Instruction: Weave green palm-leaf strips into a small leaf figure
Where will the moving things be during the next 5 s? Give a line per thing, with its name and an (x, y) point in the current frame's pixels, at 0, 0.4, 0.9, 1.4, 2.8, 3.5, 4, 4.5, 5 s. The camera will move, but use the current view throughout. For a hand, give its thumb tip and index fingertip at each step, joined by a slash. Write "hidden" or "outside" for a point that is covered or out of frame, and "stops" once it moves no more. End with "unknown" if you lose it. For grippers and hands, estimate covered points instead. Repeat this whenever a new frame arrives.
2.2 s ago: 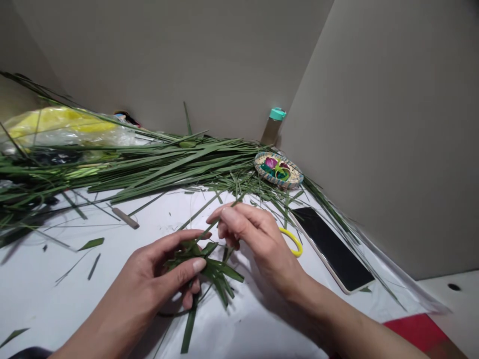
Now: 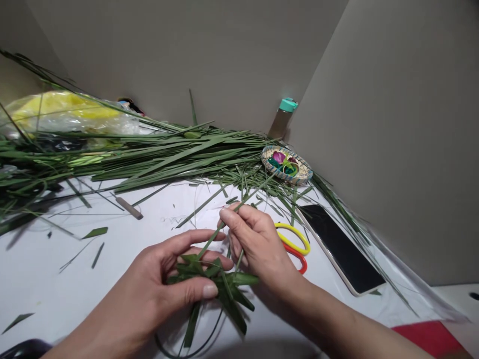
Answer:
woven green palm-leaf figure: (210, 279) (208, 274) (204, 264) (170, 213) (252, 220) (254, 223) (241, 228) (218, 243) (201, 281)
scissors with red and yellow handles: (289, 247) (289, 247) (289, 247) (265, 235) (316, 250) (298, 260) (291, 256) (335, 266) (303, 274)
right hand: (216, 207)/(230, 237) (217, 210)/(231, 235) (223, 192)/(225, 213) (280, 242)/(275, 247) (302, 268)/(299, 238) (282, 268)/(272, 247) (277, 259)/(268, 257) (332, 299)/(325, 272) (312, 316)/(284, 261)

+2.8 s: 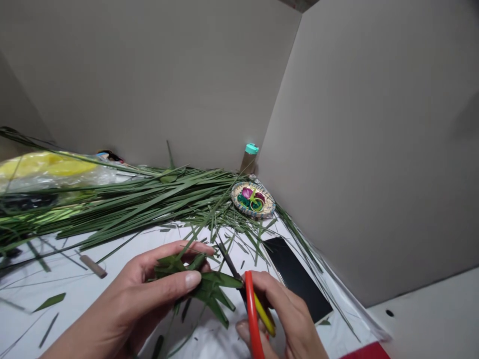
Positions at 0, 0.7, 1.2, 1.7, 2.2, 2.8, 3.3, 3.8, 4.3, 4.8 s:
woven green palm-leaf figure: (198, 277) (202, 278) (195, 283) (162, 308) (143, 349) outside (138, 351) outside (154, 344) (154, 342)
scissors with red and yellow handles: (249, 299) (246, 307) (241, 303) (264, 312) (241, 324) (234, 334) (239, 328) (240, 335) stops
left hand: (199, 254)/(196, 238) (208, 256)/(204, 239) (205, 274)/(194, 253) (178, 304)/(185, 282) (162, 353)/(179, 317) outside/(180, 348) (162, 355)/(176, 315) (172, 354)/(190, 310) (178, 335)/(183, 310) (179, 333)/(185, 312)
right hand: (243, 317)/(235, 290) (233, 318)/(228, 295) (229, 308)/(224, 307) (261, 345)/(254, 319) outside/(223, 314) outside (236, 356)/(227, 341) (249, 355)/(219, 346) outside/(222, 339) outside/(224, 340)

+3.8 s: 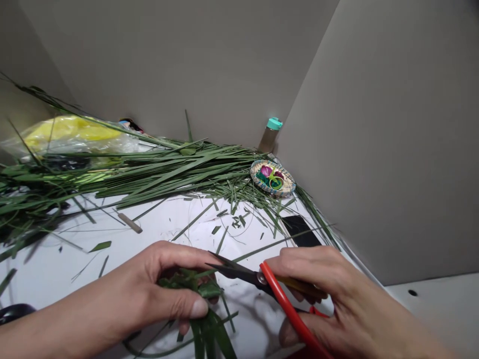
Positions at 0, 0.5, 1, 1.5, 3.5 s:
woven green palm-leaf figure: (199, 301) (201, 283) (200, 281) (202, 294) (142, 157)
scissors with red and yellow handles: (272, 286) (270, 288) (267, 286) (263, 284) (199, 236)
left hand: (218, 292)/(223, 263) (221, 278)/(221, 261) (222, 277)/(223, 263) (224, 297)/(229, 285) (145, 122)/(147, 120)
right hand: (279, 303)/(255, 292) (272, 312)/(256, 288) (272, 314)/(256, 289) (270, 311)/(249, 284) (145, 286)/(184, 240)

